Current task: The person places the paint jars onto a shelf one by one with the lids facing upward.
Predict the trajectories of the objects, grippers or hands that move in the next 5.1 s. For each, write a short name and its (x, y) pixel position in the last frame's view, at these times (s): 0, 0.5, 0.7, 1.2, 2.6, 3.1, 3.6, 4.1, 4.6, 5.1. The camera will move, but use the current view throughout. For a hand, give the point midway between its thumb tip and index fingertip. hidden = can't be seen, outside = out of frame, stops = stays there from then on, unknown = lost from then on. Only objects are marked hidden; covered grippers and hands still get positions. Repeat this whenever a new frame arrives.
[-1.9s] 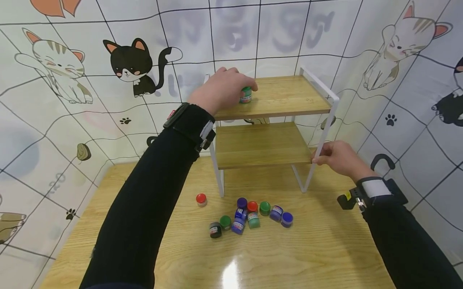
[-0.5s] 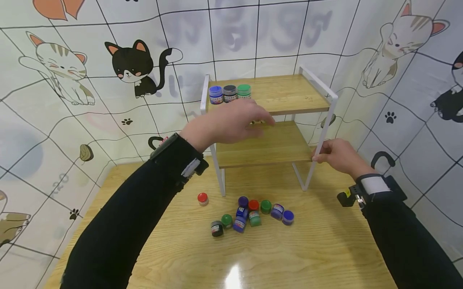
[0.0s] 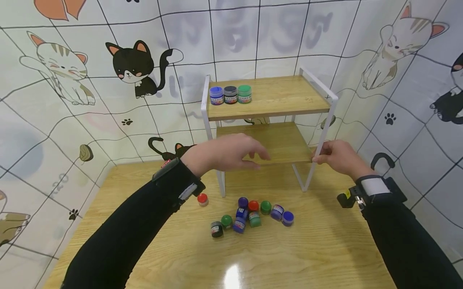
left hand: (267, 165) (251, 185) (243, 194) (222, 203) (210, 204) (209, 208) (209, 207) stops

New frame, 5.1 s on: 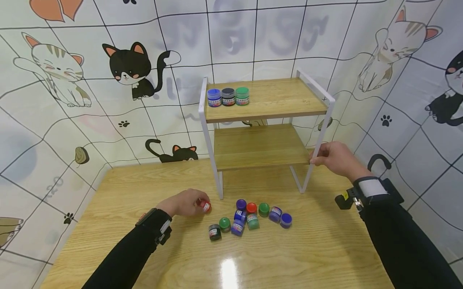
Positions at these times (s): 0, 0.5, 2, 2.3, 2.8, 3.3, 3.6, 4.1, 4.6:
red paint jar: (205, 206) (208, 207) (214, 206) (217, 204) (222, 202) (227, 200) (229, 197) (236, 189) (247, 177)
left hand: (209, 207) (213, 206) (220, 207) (223, 206) (229, 205) (234, 202) (237, 200) (242, 192) (252, 179)

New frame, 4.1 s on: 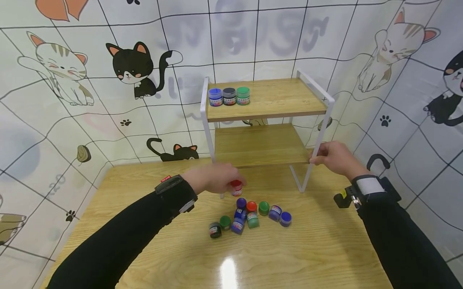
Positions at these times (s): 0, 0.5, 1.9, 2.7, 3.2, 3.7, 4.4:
red paint jar: (237, 188) (247, 176) (263, 112) (258, 93) stops
left hand: (242, 190) (252, 178) (271, 111) (265, 90) (266, 92) (266, 94) (270, 100)

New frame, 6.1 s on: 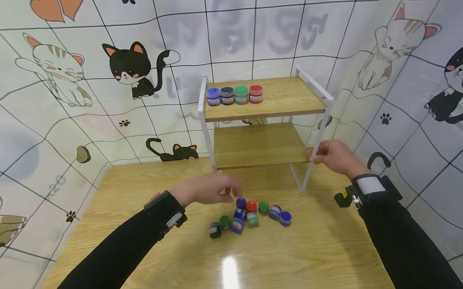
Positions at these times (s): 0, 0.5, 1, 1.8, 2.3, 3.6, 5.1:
black paint jar: (215, 230) (215, 230) (215, 230) (214, 229) (213, 226) (213, 220) (222, 208)
left hand: (240, 201) (221, 218) (217, 226) (220, 229) (218, 229) (218, 222) (229, 210)

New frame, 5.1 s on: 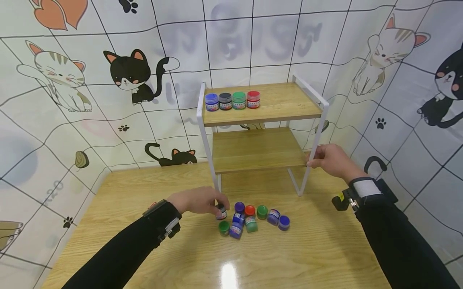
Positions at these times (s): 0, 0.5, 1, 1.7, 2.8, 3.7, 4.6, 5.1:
black paint jar: (221, 212) (234, 205) (243, 199) (261, 180) (278, 120) (270, 99) stops
left hand: (228, 214) (241, 207) (250, 201) (269, 180) (289, 117) (279, 97) (282, 93) (280, 113)

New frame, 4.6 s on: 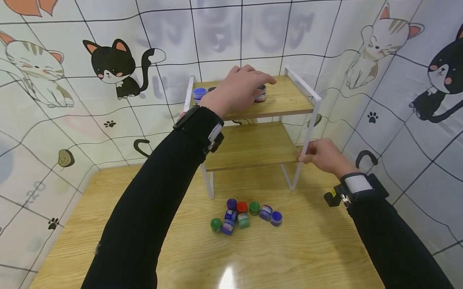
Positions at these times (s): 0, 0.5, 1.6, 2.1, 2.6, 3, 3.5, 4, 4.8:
green paint jar: (216, 225) (216, 225) (216, 225) (216, 225) (216, 225) (216, 224) (212, 219) (213, 218) (215, 215)
left hand: (273, 87) (270, 108) (242, 194) (231, 213) (222, 228) (223, 229) (219, 223) (219, 221) (221, 216)

